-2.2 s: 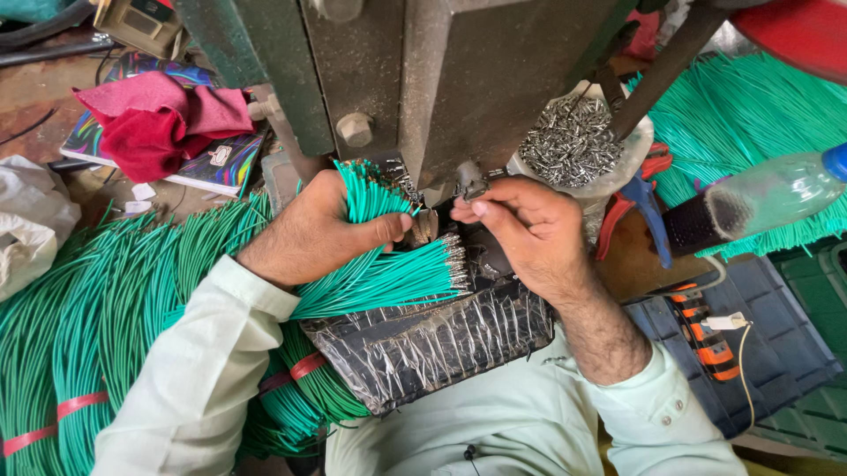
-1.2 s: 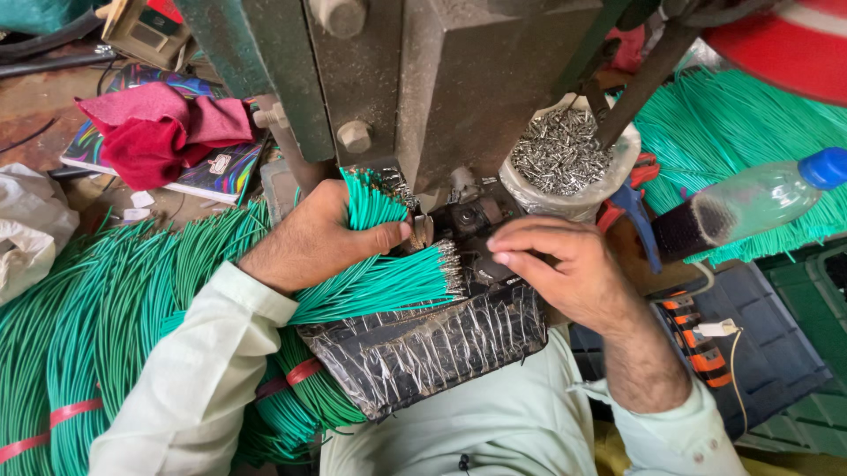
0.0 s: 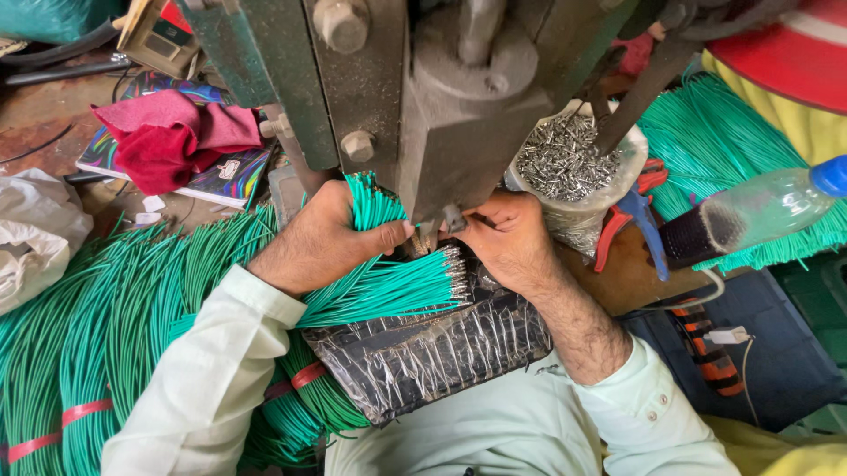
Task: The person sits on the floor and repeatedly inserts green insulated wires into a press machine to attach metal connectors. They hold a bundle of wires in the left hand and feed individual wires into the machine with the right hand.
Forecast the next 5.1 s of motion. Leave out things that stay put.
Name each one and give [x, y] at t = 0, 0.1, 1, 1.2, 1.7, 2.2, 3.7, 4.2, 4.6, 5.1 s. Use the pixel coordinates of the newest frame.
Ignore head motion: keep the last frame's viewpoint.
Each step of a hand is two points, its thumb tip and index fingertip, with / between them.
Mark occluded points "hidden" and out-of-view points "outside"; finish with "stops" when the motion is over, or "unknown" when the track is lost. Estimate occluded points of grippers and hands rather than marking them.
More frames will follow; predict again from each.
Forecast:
right hand: [447, 220]/[443, 217] [445, 225]/[442, 220] [454, 222]/[449, 213] [446, 223]/[444, 219] [445, 227]/[442, 221] [559, 181]/[554, 171] [459, 218]/[458, 200] [445, 220]/[442, 215] [510, 271]/[507, 256] [468, 223]/[455, 216]

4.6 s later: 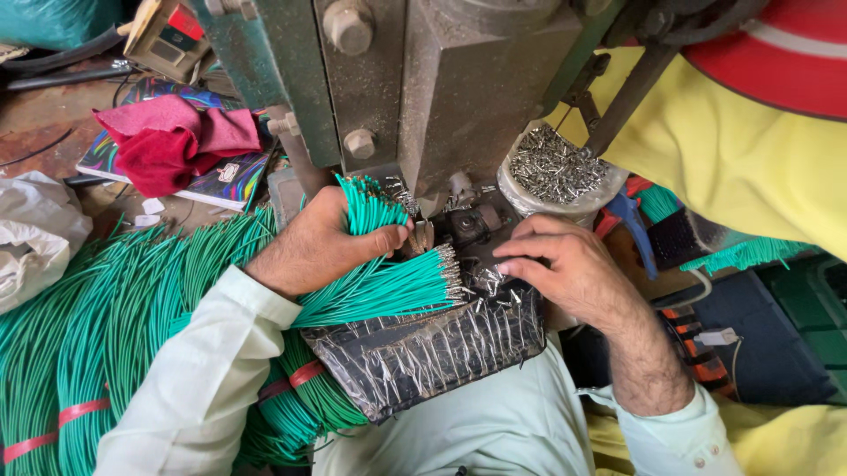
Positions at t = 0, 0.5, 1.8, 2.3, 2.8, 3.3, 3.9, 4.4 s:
right hand: [505, 271]/[502, 256] [464, 224]/[451, 218] [482, 279]/[477, 269] [502, 239]/[500, 240] [450, 220]/[443, 216] [443, 223]/[441, 219] [466, 250]/[458, 241] [483, 257]/[479, 250]

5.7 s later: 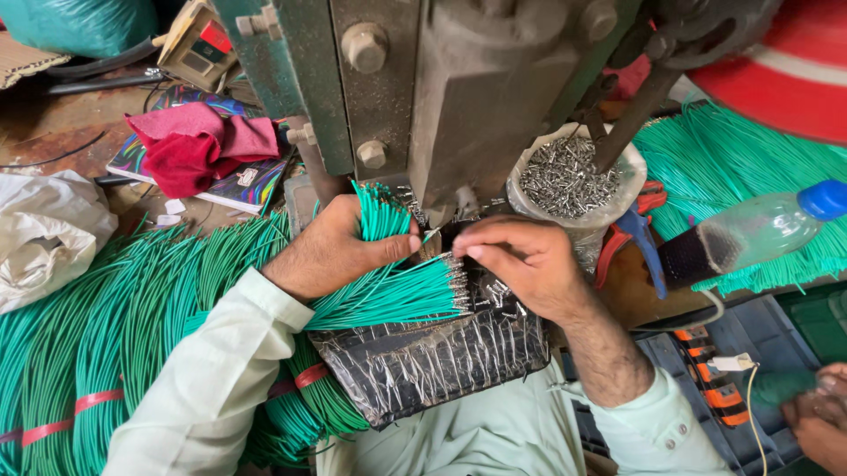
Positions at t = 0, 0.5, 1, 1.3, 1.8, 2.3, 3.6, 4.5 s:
right hand: [475, 253]/[464, 244] [500, 266]/[502, 259] [450, 230]/[447, 225] [450, 232]/[444, 221] [505, 289]/[498, 280] [513, 274]/[510, 260] [486, 271]/[482, 259] [449, 230]/[446, 223]

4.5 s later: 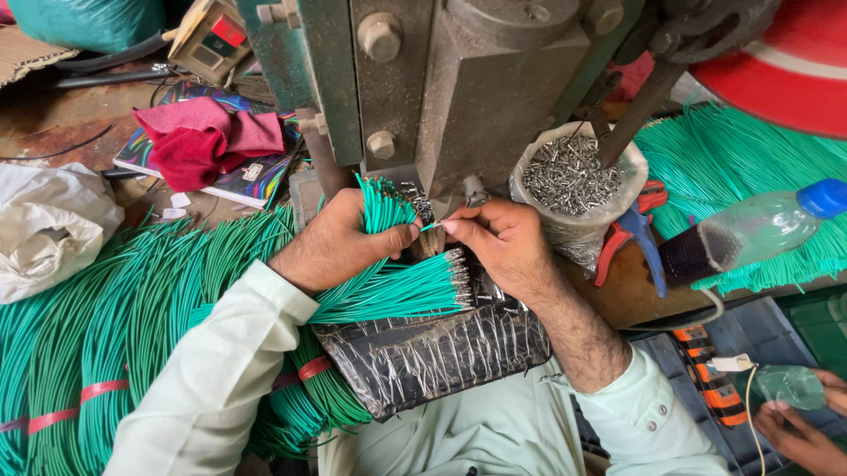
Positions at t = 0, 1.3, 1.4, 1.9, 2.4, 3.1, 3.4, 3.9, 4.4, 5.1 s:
left hand: [415, 236]/[410, 239] [416, 235]/[413, 240] [418, 234]/[415, 240] [422, 250]/[418, 240] [413, 239]/[410, 243] [410, 233]/[411, 232] [419, 256]/[418, 243] [415, 245]/[418, 239] [409, 238]/[415, 228] [421, 249]/[419, 244]
right hand: [452, 227]/[449, 220] [452, 227]/[449, 221] [452, 228]/[449, 221] [477, 258]/[467, 246] [487, 231]/[478, 223] [449, 229]/[446, 221] [499, 268]/[490, 262] [491, 224]/[483, 220] [450, 226]/[446, 222] [494, 300]/[493, 291]

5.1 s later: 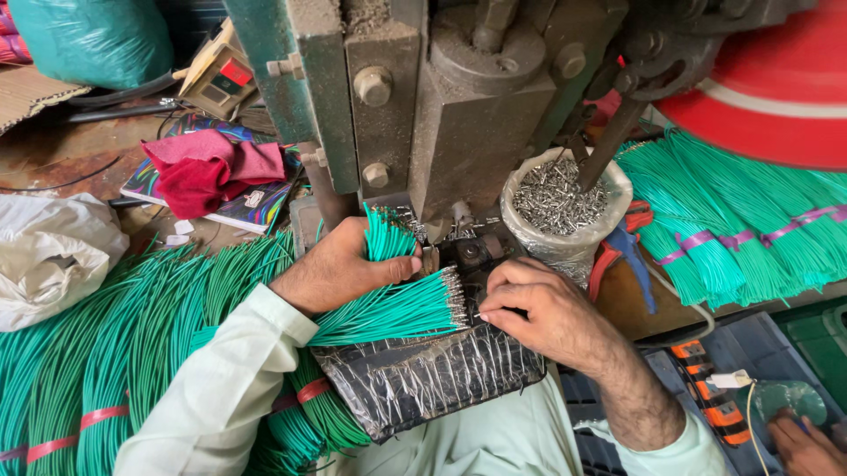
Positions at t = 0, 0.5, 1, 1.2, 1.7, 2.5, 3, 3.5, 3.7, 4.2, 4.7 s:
right hand: [487, 318]/[486, 308] [478, 245]/[471, 241] [442, 249]/[438, 243] [443, 249]/[440, 243] [478, 285]/[470, 278] [502, 317]/[506, 309] [485, 257]/[479, 249] [445, 246]/[440, 240] [443, 249]/[439, 245] [493, 307]/[486, 301] [504, 327]/[499, 318]

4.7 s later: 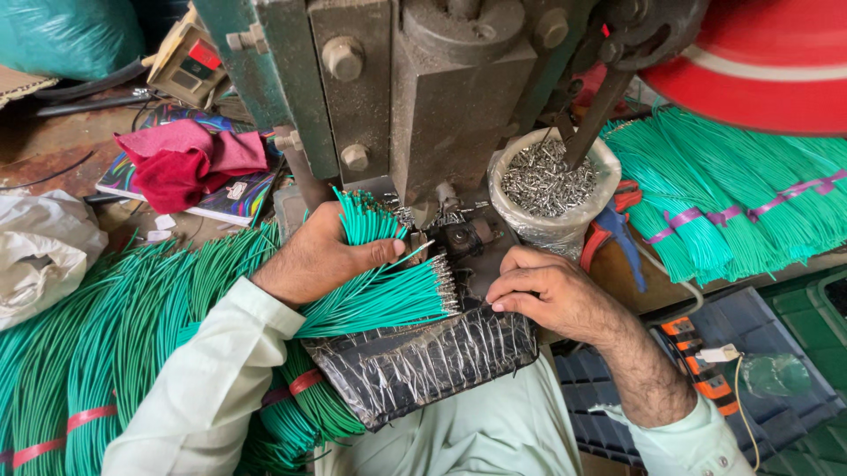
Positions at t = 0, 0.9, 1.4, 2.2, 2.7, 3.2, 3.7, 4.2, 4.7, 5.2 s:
right hand: [497, 310]/[492, 301] [496, 275]/[502, 272] [433, 234]/[430, 228] [527, 198]/[526, 182] [543, 195]/[539, 186] [516, 255]/[503, 251] [495, 269]/[494, 260] [442, 231]/[437, 223] [434, 234]/[433, 227] [486, 278]/[482, 265]

